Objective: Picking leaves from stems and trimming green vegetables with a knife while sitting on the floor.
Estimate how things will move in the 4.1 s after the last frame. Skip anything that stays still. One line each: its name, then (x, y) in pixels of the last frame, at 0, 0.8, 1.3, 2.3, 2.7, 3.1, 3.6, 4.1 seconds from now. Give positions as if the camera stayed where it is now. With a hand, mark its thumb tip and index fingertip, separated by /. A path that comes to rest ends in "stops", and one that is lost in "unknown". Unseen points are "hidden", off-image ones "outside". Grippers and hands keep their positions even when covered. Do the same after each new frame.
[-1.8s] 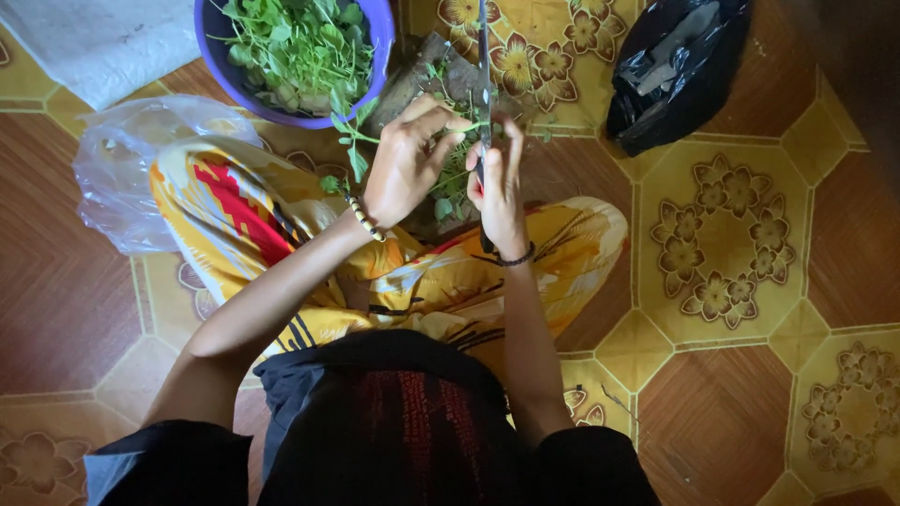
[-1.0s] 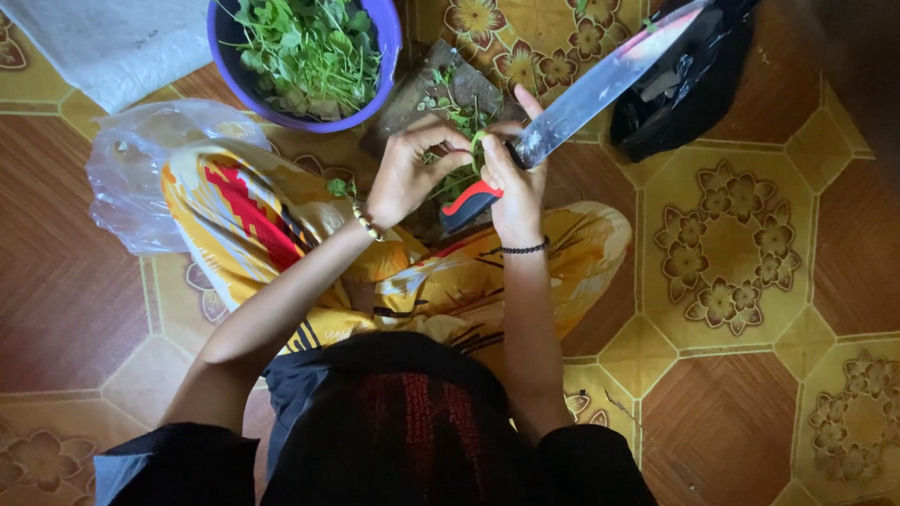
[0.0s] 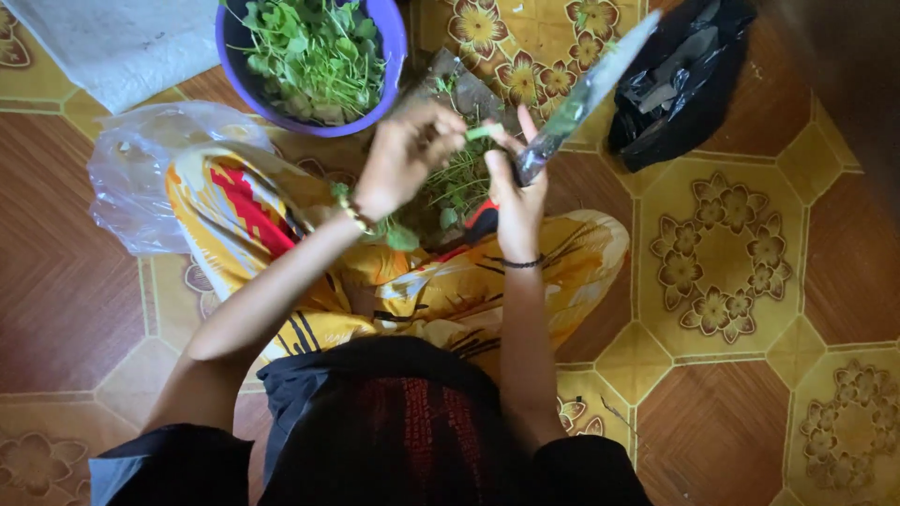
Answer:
knife with red and black handle: (560, 126) (460, 121) (484, 126) (421, 35) (378, 67) (413, 85) (514, 137) (532, 112)
long leafy green stem: (433, 166) (424, 177) (419, 175) (295, 194) (313, 154) (356, 166) (344, 163) (397, 140)
left hand: (460, 134)/(461, 121) (448, 147)/(454, 138) (436, 157)/(447, 142) (303, 160)/(303, 153) (321, 136)/(319, 136) (367, 147)/(366, 143) (301, 90)/(301, 90) (397, 138)/(391, 90)
right hand: (490, 157)/(517, 118) (479, 163)/(483, 123) (463, 142)/(499, 97) (373, 41)/outside (329, 118)/(325, 103) (366, 126)/(378, 125) (441, 173)/(449, 168) (487, 165)/(535, 123)

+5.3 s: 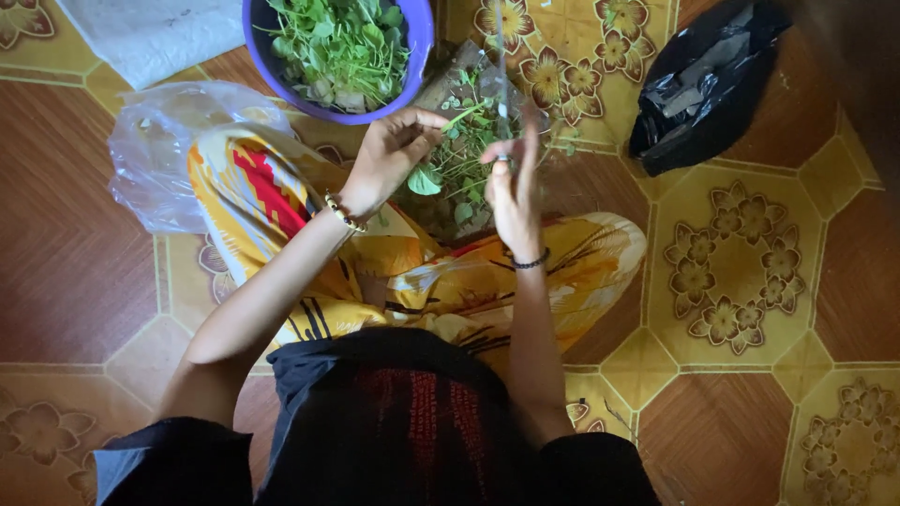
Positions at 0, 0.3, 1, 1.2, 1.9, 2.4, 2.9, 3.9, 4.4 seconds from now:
knife with red and black handle: (503, 119) (457, 119) (548, 110) (573, 109) (552, 99) (480, 124) (444, 123) (423, 61) (501, 93)
long leafy green stem: (442, 134) (439, 157) (440, 146) (425, 133) (431, 124) (425, 152) (398, 160) (355, 142) (374, 122)
left hand: (433, 139)/(445, 125) (438, 151)/(448, 136) (424, 156)/(439, 141) (407, 144)/(424, 127) (419, 136)/(433, 118) (428, 145)/(436, 141) (403, 152)/(410, 145) (358, 124)/(358, 120) (359, 85)/(359, 80)
right hand: (503, 150)/(525, 103) (471, 157)/(487, 106) (479, 127)/(547, 95) (504, 122)/(564, 98) (531, 133)/(584, 96) (447, 141)/(486, 87) (413, 149)/(424, 145) (368, 104)/(370, 93) (439, 152)/(447, 145)

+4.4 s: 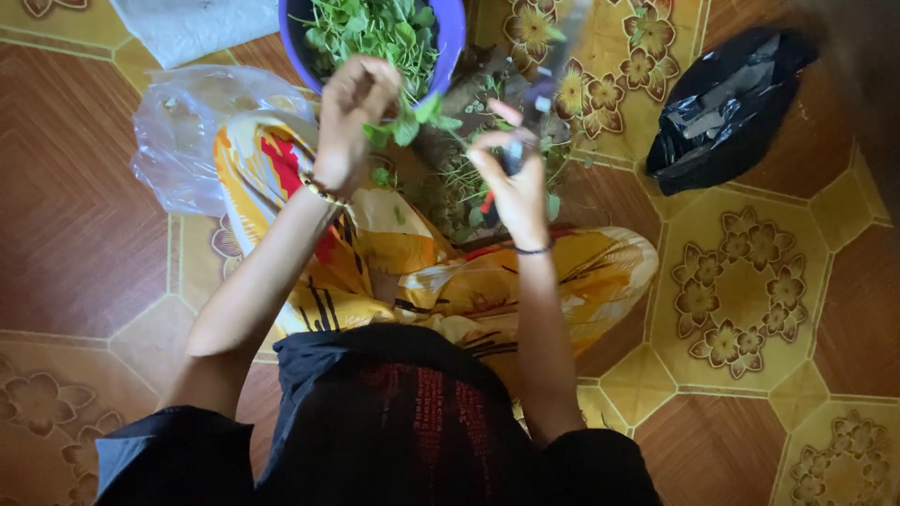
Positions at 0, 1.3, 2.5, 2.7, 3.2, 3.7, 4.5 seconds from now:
knife with red and black handle: (537, 101) (442, 116) (435, 68) (577, 105) (627, 204) (612, 188) (615, 172)
left hand: (397, 82)/(398, 77) (414, 122)/(405, 118) (340, 24)/(344, 31) (447, 143)/(454, 136) (510, 163)/(506, 155) (534, 140)/(551, 126) (509, 125)/(518, 121)
right hand: (470, 155)/(478, 148) (465, 128)/(426, 161) (443, 32)/(415, 54) (613, 83)/(565, 68) (640, 225)/(600, 194) (622, 210)/(591, 177) (632, 194)/(586, 160)

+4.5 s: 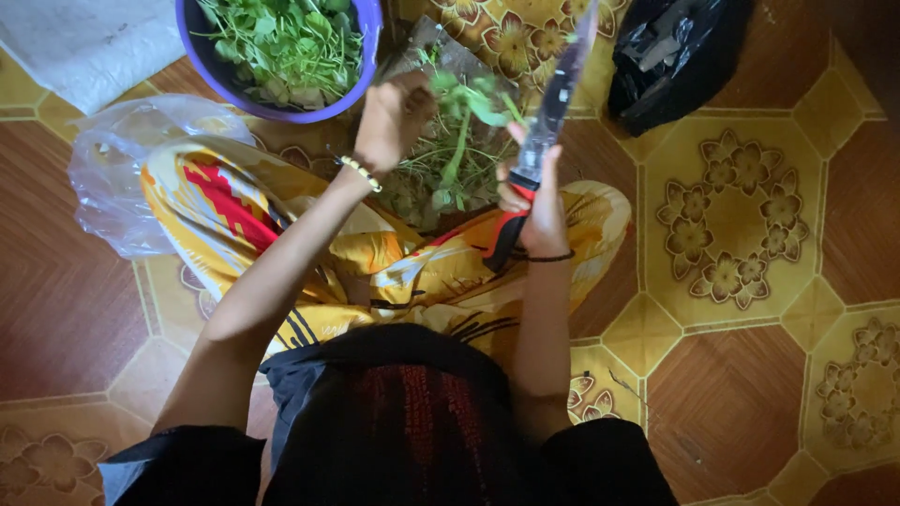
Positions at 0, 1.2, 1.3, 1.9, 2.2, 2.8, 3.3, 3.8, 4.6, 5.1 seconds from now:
knife with red and black handle: (543, 129) (564, 124) (541, 126) (478, 109) (483, 108) (486, 108) (502, 117) (500, 115) (464, 115) (515, 99)
leafy green sprig: (471, 96) (385, 37) (370, 26) (393, 87) (400, 89) (393, 124) (435, 127) (437, 120) (419, 165) (452, 138)
left hand: (431, 104)/(437, 97) (393, 75)/(394, 71) (386, 57)/(389, 57) (373, 72)/(379, 67) (448, 137)/(451, 116) (453, 132)/(463, 121) (457, 142)/(456, 120) (440, 118)/(436, 112) (438, 136)/(439, 130) (420, 119)/(415, 94)
right hand: (561, 149)/(514, 123) (586, 131)/(537, 132) (561, 143)/(508, 122) (488, 139)/(449, 155) (497, 138)/(484, 113) (498, 138)/(484, 121) (528, 132)/(471, 137) (524, 132)/(471, 157) (491, 135)/(442, 127) (536, 116)/(493, 71)

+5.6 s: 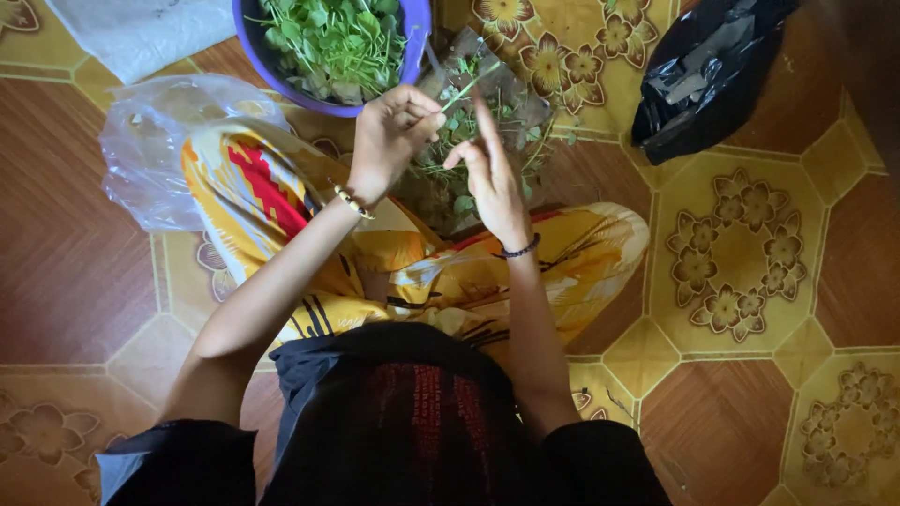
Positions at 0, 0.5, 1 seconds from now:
knife with red and black handle: (453, 105) (456, 95) (420, 103)
leafy green sprig: (453, 101) (423, 111) (379, 125)
left hand: (444, 119)/(438, 113) (403, 131)/(405, 126) (368, 136)/(368, 126)
right hand: (470, 144)/(481, 96) (429, 142)/(467, 79) (388, 123)/(402, 88)

